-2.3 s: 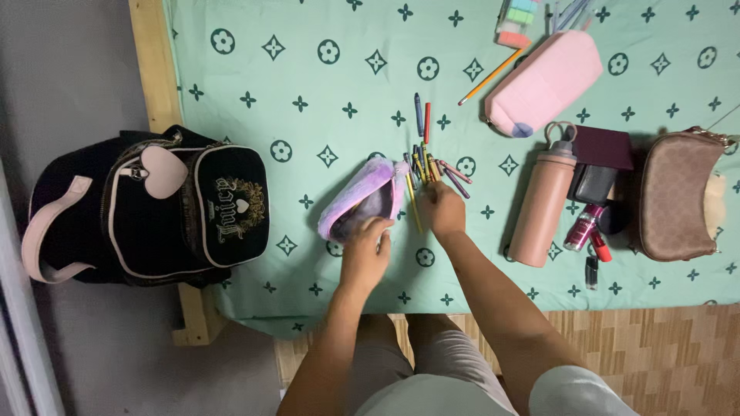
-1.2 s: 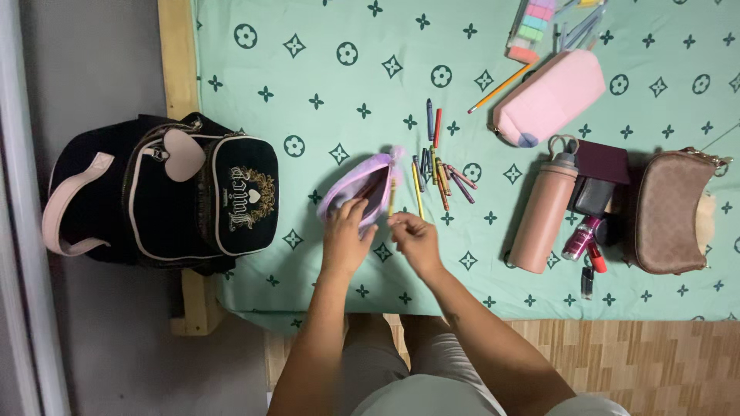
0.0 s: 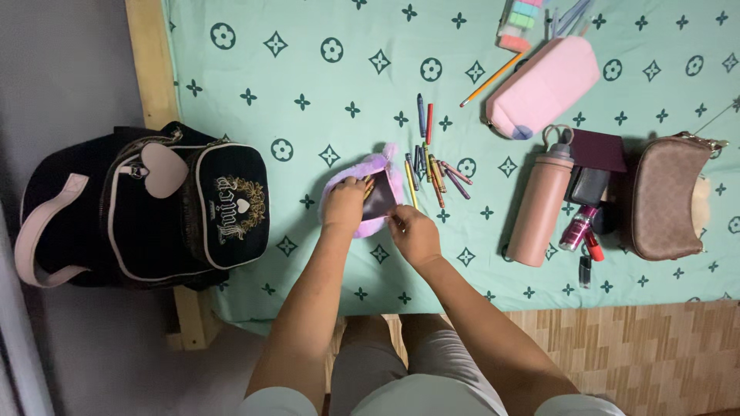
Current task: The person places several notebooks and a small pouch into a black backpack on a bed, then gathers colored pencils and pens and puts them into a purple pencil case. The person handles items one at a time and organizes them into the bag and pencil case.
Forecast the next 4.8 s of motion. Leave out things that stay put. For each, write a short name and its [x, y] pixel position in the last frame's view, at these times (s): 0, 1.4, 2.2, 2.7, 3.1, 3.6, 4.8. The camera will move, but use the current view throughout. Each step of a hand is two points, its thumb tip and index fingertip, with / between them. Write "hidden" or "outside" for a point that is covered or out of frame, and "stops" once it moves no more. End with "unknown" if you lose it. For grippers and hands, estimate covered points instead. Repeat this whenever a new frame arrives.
orange crayon: [438, 190] [438, 190] [438, 190] [390, 208] [355, 210] [360, 200] hidden
left hand: [358, 192]/[360, 187] [372, 222]/[377, 203] [382, 233]/[385, 219] [389, 225]/[383, 218] [352, 219]/[347, 214] [358, 215]/[357, 217] [363, 216]/[365, 205]
right hand: [388, 221]/[393, 217] [399, 224]/[394, 211] [435, 204]/[441, 203] [393, 234]/[389, 229] [385, 236]/[379, 234] [397, 230]/[392, 227] [388, 228]/[384, 215]

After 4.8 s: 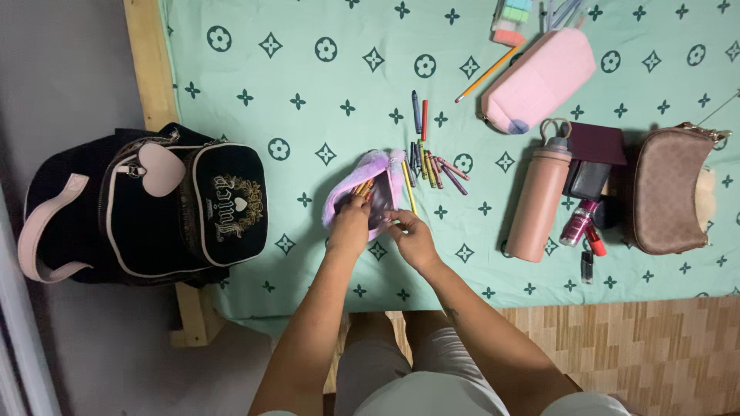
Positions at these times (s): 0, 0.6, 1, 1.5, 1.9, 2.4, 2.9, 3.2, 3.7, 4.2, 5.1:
pink crayon: [436, 173] [436, 173] [434, 173] [396, 202] [373, 208] hidden hidden hidden hidden hidden hidden
purple crayon: [454, 181] [454, 181] [454, 181] [454, 181] [454, 181] [454, 181] [454, 181] [454, 181] [454, 181] [447, 181] [401, 209]
left hand: [364, 216]/[366, 205] [389, 217]/[395, 206] [397, 226]/[402, 217] [401, 219]/[393, 210] [378, 220]/[372, 214] [370, 202]/[370, 198] [365, 204]/[365, 186] [366, 217]/[367, 195] [378, 218]/[376, 201] [405, 230]/[408, 219] [402, 221]/[398, 216]
right hand: [389, 227]/[384, 214] [440, 189]/[442, 184] [435, 187]/[439, 184] [402, 226]/[397, 227] [385, 233]/[382, 233] [394, 230]/[391, 230] [395, 227]/[391, 227] [395, 227]/[391, 227] [428, 203]/[425, 200] [451, 192]/[455, 188] [403, 231]/[400, 226]

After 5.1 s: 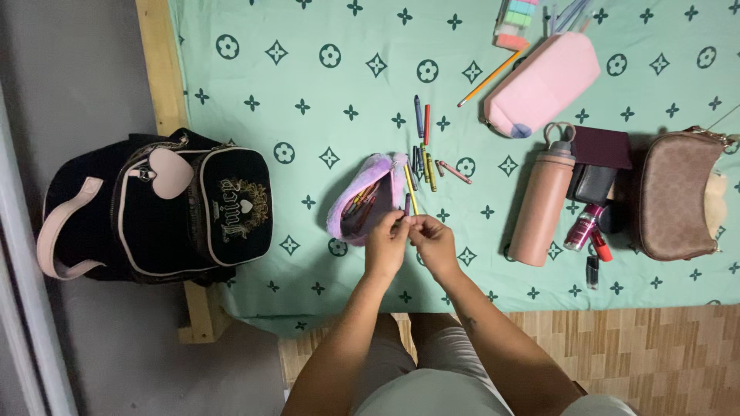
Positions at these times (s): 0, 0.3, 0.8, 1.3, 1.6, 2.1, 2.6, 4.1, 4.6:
purple crayon: [407, 205] [378, 204] [370, 193] hidden hidden hidden hidden hidden hidden
left hand: [408, 219]/[404, 214] [380, 213]/[375, 209] [369, 197]/[364, 186] [372, 213]/[347, 189] [373, 217]/[357, 189] [387, 227]/[389, 211] [381, 226]/[382, 216] [373, 193]/[373, 187] [379, 213]/[379, 206]
right hand: [409, 228]/[406, 224] [399, 228]/[395, 224] [404, 227]/[400, 225] [410, 229]/[407, 227] [417, 225]/[414, 227] [419, 199]/[418, 201] [411, 188]/[417, 185] [398, 226]/[396, 210] [398, 225]/[392, 206]

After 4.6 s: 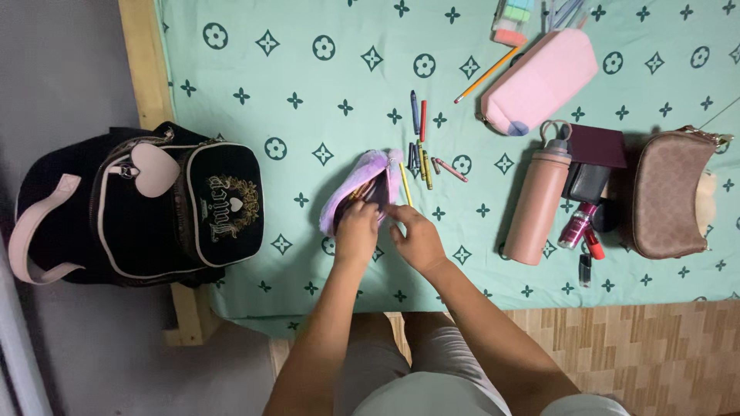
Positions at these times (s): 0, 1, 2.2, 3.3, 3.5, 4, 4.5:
olive yellow crayon: [428, 172] [423, 164] [358, 208] hidden hidden hidden hidden
peach crayon: [451, 170] [451, 170] [451, 170] [451, 170] [446, 167] [442, 172] [385, 196]
left hand: [374, 214]/[374, 208] [406, 214]/[407, 207] [353, 221]/[353, 213] [411, 213]/[412, 206] [413, 215]/[414, 207] [415, 216]/[414, 207] [386, 206]/[380, 203]
right hand: [394, 228]/[388, 208] [424, 181]/[431, 177] [391, 229]/[392, 225] [450, 187]/[451, 176] [455, 183]/[453, 166] [443, 187]/[448, 186] [389, 221]/[388, 218]

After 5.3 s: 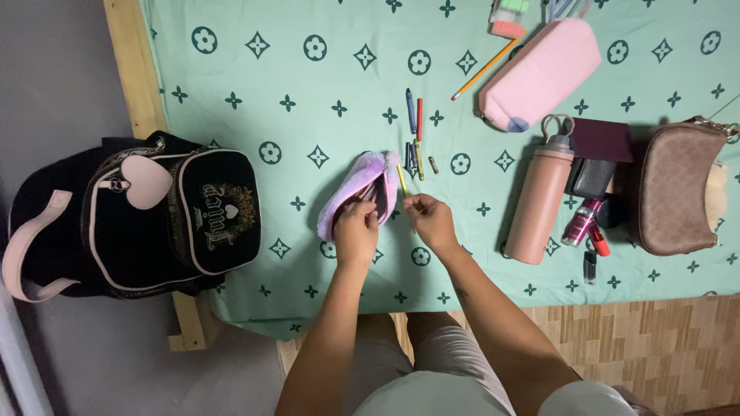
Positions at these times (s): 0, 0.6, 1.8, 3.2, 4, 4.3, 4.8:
short brown crayon: [434, 165] [430, 162] [368, 195] hidden hidden hidden hidden
light green crayon: [419, 161] [419, 161] [419, 161] [419, 154] [385, 187] [373, 196] hidden
left hand: [374, 213]/[373, 206] [391, 213]/[390, 207] [373, 205]/[367, 198] [398, 197]/[394, 190] [389, 202]/[382, 197] [370, 209]/[366, 200] [381, 201]/[377, 192]
right hand: [408, 206]/[407, 206] [428, 170]/[434, 166] [391, 214]/[392, 211] [419, 167]/[426, 168] [391, 213]/[392, 213] [393, 213]/[395, 212] [411, 189]/[409, 188]

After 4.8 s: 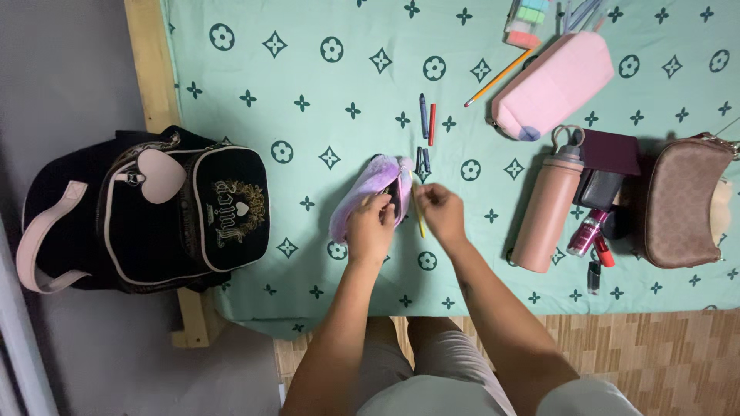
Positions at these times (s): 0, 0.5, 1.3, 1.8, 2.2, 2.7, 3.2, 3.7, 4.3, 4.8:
purple pencil case: [370, 198] [363, 196] [361, 198] [373, 196] [384, 191] [385, 180] [368, 183] [365, 185] [370, 168] [369, 151]
short blue crayon: [427, 161] [419, 157] [390, 194] hidden hidden hidden hidden hidden hidden hidden
black crayon: [419, 161] [419, 161] [419, 161] [419, 161] [419, 161] [434, 139] [414, 155] [372, 186] hidden hidden
left hand: [391, 205]/[387, 197] [392, 193]/[390, 187] [396, 199]/[389, 194] [385, 211]/[380, 201] [409, 198]/[404, 189] [416, 166]/[413, 159] [401, 178]/[394, 171] [376, 199]/[369, 186] [350, 177]/[341, 167] [370, 160]/[358, 145]
right hand: [421, 195]/[418, 193] [420, 169]/[427, 164] [395, 213]/[394, 210] [405, 213]/[405, 211] [431, 183]/[430, 183] [425, 157]/[435, 155] [418, 171]/[418, 173] [394, 204]/[405, 200] [391, 176]/[392, 165] [417, 131]/[422, 130]

